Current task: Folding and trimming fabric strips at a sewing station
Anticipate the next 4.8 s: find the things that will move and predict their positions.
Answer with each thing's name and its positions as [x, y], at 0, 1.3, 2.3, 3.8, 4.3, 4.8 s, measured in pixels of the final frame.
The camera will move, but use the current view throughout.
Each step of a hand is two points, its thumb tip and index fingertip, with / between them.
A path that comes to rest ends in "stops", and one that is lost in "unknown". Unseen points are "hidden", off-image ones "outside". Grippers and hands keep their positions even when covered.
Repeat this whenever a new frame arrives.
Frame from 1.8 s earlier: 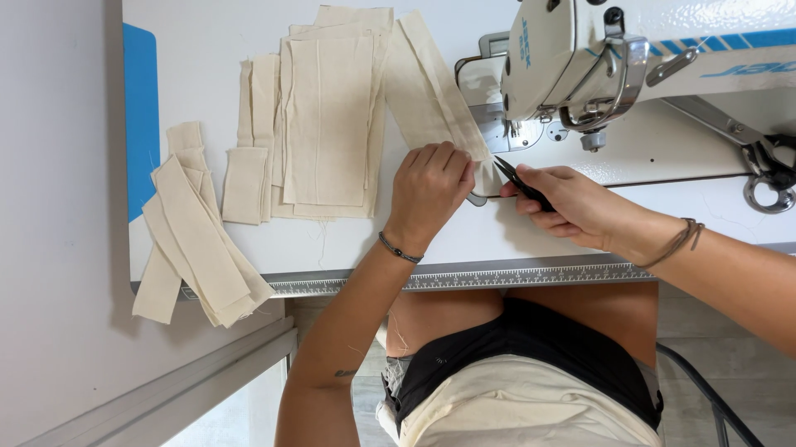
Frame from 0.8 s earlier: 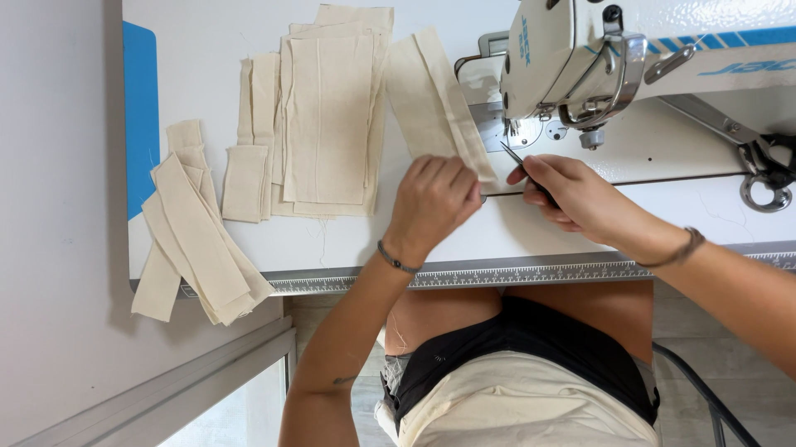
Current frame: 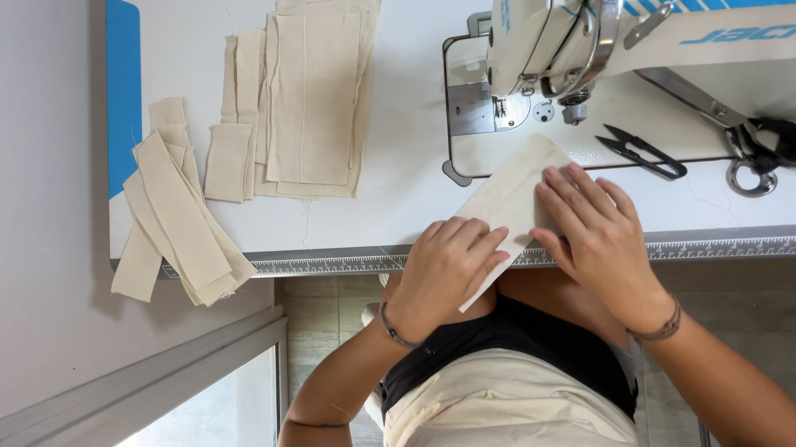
cream fabric strip: [504, 211] [523, 202] [521, 187] [519, 182] [521, 187] [527, 187]
black thread snips: [643, 153] [501, 295] [488, 279] [486, 270] [618, 162] [689, 170]
left hand: [507, 252]/[503, 233] [460, 290]/[460, 289] [464, 284]/[466, 286] [456, 277]/[455, 282] [375, 286]/[364, 313] [512, 255]/[501, 219]
right hand: [533, 228]/[540, 186] [522, 296]/[508, 328] [495, 270]/[509, 303] [492, 262]/[507, 292] [616, 179]/[633, 167] [551, 239]/[591, 201]

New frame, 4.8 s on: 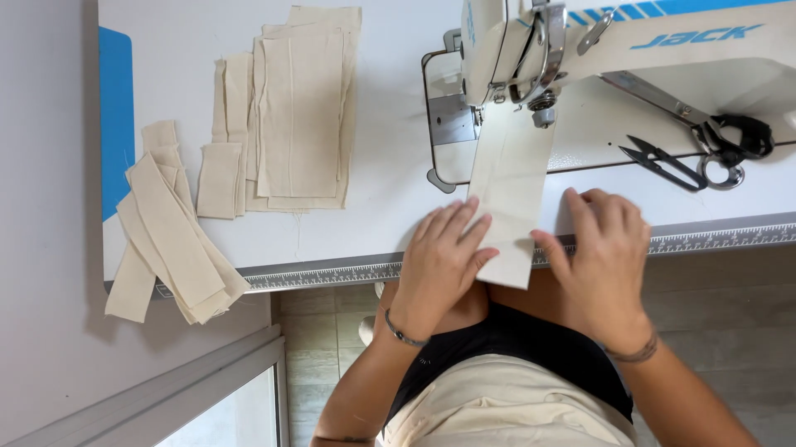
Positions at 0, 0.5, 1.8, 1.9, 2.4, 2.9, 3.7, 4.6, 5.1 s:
cream fabric strip: [510, 186] [509, 206] [490, 224] [489, 224] [494, 230] [490, 228] [488, 229] [490, 230] [483, 229]
left hand: [498, 251]/[486, 217] [489, 216]/[480, 188] [484, 218]/[479, 169] [484, 217]/[483, 156] [480, 222]/[477, 157] [474, 222]/[480, 158] [474, 221]/[481, 160] [479, 209]/[478, 164] [497, 212]/[485, 166]
right hand: [535, 234]/[571, 195] [530, 233]/[583, 193] [516, 225]/[499, 187] [515, 223]/[502, 183] [505, 189]/[491, 167] [495, 197]/[505, 153] [492, 190]/[493, 152] [489, 190]/[488, 155] [491, 185]/[484, 149]

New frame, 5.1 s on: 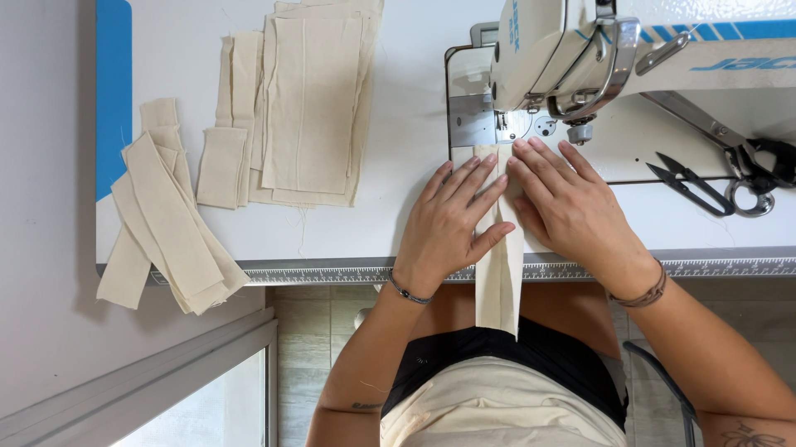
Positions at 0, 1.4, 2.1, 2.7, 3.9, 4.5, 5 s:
cream fabric strip: [496, 240] [495, 234] [496, 234] [498, 229] [493, 212] stops
left hand: [517, 227]/[508, 177] [501, 170]/[499, 141] [496, 115]/[488, 108] [494, 123]/[478, 127] [515, 188]/[500, 144] [498, 179]/[505, 125] [497, 179]/[502, 124]
right hand: [511, 197]/[508, 159] [510, 193]/[506, 165] [510, 191]/[508, 165] [509, 187]/[508, 160] [509, 177]/[505, 145] stops

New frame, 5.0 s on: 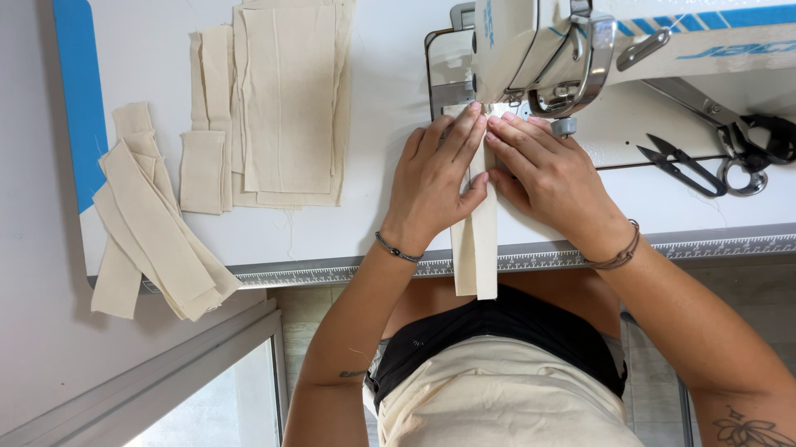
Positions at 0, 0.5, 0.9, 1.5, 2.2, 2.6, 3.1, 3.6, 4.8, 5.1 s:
left hand: [482, 171]/[484, 115] [485, 170]/[485, 115] [493, 230]/[472, 187] [479, 296]/[477, 253] [458, 275]/[479, 265] [487, 254]/[485, 227] [515, 183]/[498, 130] stops
right hand: [491, 167]/[486, 136] [492, 167]/[484, 134] [489, 173]/[485, 138] [489, 282]/[480, 268] [502, 302]/[484, 283] [500, 294]/[485, 282] [498, 292]/[485, 277] [495, 289]/[483, 276] [792, 162]/outside outside

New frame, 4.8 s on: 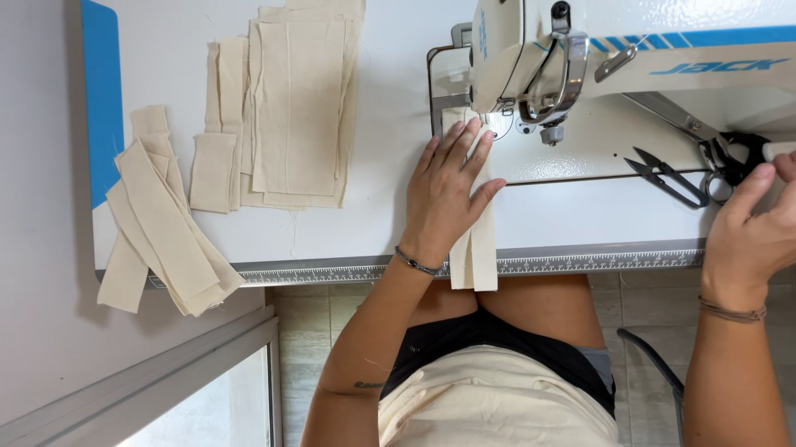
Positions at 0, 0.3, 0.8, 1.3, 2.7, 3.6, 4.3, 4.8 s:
cream fabric strip: [471, 199] [473, 203] [475, 202] [474, 204] [468, 191] [463, 178] [462, 159] [461, 149]
left hand: [503, 180]/[490, 136] [504, 182]/[491, 138] [504, 181]/[493, 139] [505, 183]/[493, 141] [488, 263]/[483, 225] [480, 250]/[476, 211] [478, 235]/[474, 196] [476, 224]/[472, 185]
right hand: [769, 170]/[775, 168] [781, 169]/[774, 155] [783, 166]/[776, 152] [761, 178]/[794, 176] [491, 269]/[487, 258] [481, 276]/[484, 242] [477, 266]/[480, 225] [475, 260]/[480, 212]

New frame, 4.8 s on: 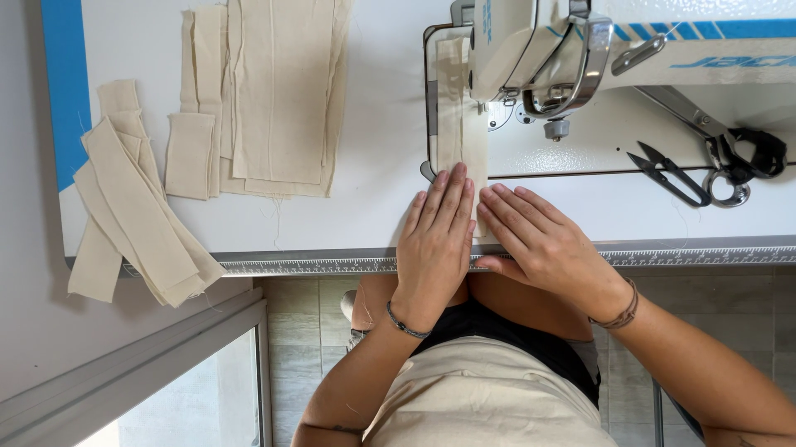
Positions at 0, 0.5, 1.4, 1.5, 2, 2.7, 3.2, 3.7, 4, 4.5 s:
cream fabric strip: [461, 139] [462, 127] [460, 110] [459, 107] [457, 91] [453, 71] [455, 55] [453, 46] [450, 43] [450, 29]
left hand: [474, 219]/[472, 178] [480, 176]/[471, 169] [477, 155]/[487, 125] [475, 152]/[485, 123] [478, 159]/[482, 136] [477, 138]/[481, 115] [476, 144]/[477, 123] [474, 140]/[477, 121] [476, 140]/[477, 115] [469, 129]/[471, 102]
right hand: [473, 259]/[479, 209] [469, 254]/[477, 197] [470, 244]/[477, 180] [469, 241]/[478, 177] [469, 230]/[476, 160] [464, 217]/[477, 140] [470, 211]/[476, 144] [466, 211]/[476, 129] [467, 211]/[475, 132] [765, 161]/outside

